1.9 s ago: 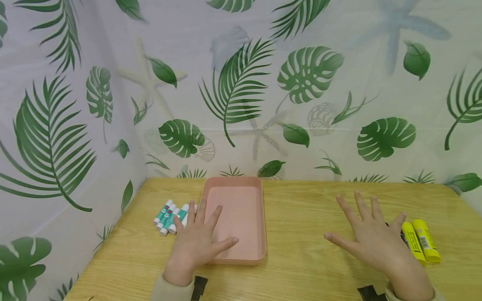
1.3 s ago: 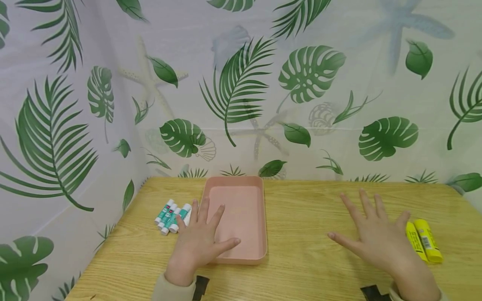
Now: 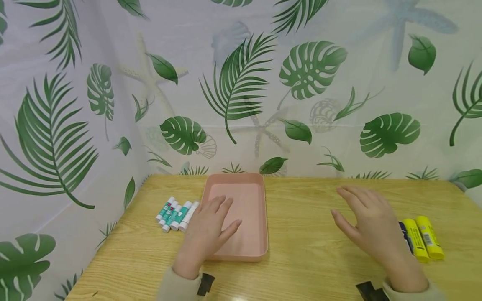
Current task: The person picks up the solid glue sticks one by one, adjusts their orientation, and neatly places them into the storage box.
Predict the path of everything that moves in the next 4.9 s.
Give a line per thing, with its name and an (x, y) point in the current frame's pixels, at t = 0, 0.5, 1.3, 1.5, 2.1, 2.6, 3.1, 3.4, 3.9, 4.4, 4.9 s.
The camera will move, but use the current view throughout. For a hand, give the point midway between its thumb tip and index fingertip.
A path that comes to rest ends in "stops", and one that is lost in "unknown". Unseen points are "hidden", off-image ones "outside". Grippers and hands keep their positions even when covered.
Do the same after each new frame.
pink storage tray: (234, 217) (234, 217) (234, 217) (234, 217) (234, 217) (232, 216) (234, 216) (237, 215) (242, 214) (247, 214) (254, 214)
left hand: (245, 205) (249, 210) (261, 225) (264, 228) (270, 242) (268, 244) (264, 245) (264, 246) (262, 248) stops
right hand: (334, 196) (331, 198) (327, 202) (326, 202) (325, 203) (325, 203) (325, 204) (325, 204) stops

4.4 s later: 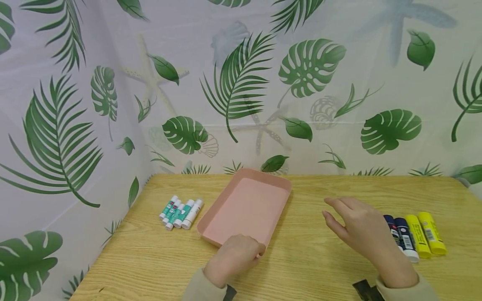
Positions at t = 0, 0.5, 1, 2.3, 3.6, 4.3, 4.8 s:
pink storage tray: (249, 212) (255, 212) (257, 212) (263, 217) (273, 222) stops
left hand: (264, 247) (264, 248) (260, 247) (252, 251) stops
right hand: (325, 203) (324, 204) (323, 205) (319, 212) (319, 230) stops

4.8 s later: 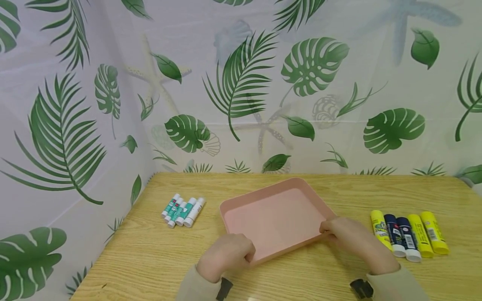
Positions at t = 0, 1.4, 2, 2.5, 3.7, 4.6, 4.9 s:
pink storage tray: (277, 220) (287, 217) stops
left hand: (250, 249) (248, 236) (254, 236) (265, 223) unknown
right hand: (325, 230) (329, 239) (330, 241) (331, 241) (329, 240) (338, 217) (356, 212)

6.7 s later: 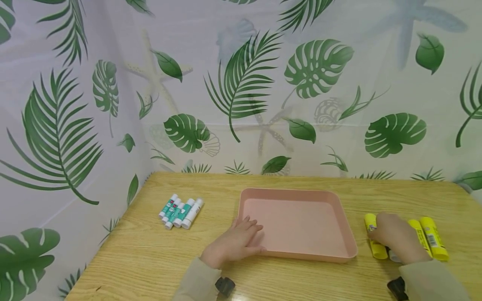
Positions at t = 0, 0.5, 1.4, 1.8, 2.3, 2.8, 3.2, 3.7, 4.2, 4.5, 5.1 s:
yellow glue stick: (376, 236) (372, 235) (370, 234) (370, 234) (370, 235) (366, 232) (363, 229) (359, 227) (354, 224) (350, 223) (341, 221)

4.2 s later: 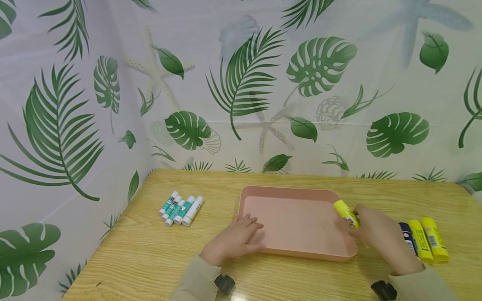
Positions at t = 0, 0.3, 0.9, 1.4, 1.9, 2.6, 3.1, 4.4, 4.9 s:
yellow glue stick: (355, 223) (351, 222) (342, 221) (335, 221) (331, 221) (325, 223) (322, 225) (318, 234) (317, 234)
right hand: (349, 220) (345, 218) (337, 216) (330, 215) (327, 216) (322, 218) (317, 218) (319, 229) (319, 230)

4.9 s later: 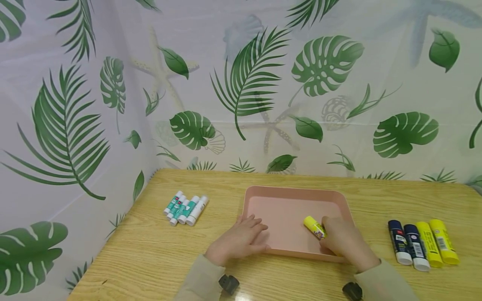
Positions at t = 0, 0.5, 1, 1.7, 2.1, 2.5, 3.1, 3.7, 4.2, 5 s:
yellow glue stick: (322, 235) (323, 235) (324, 236) (332, 236) (336, 235) (339, 236) (343, 236) (343, 236) hidden hidden
right hand: (324, 231) (324, 231) (325, 231) (333, 228) (335, 226) (336, 227) (340, 231) (332, 217) (319, 209) (318, 209)

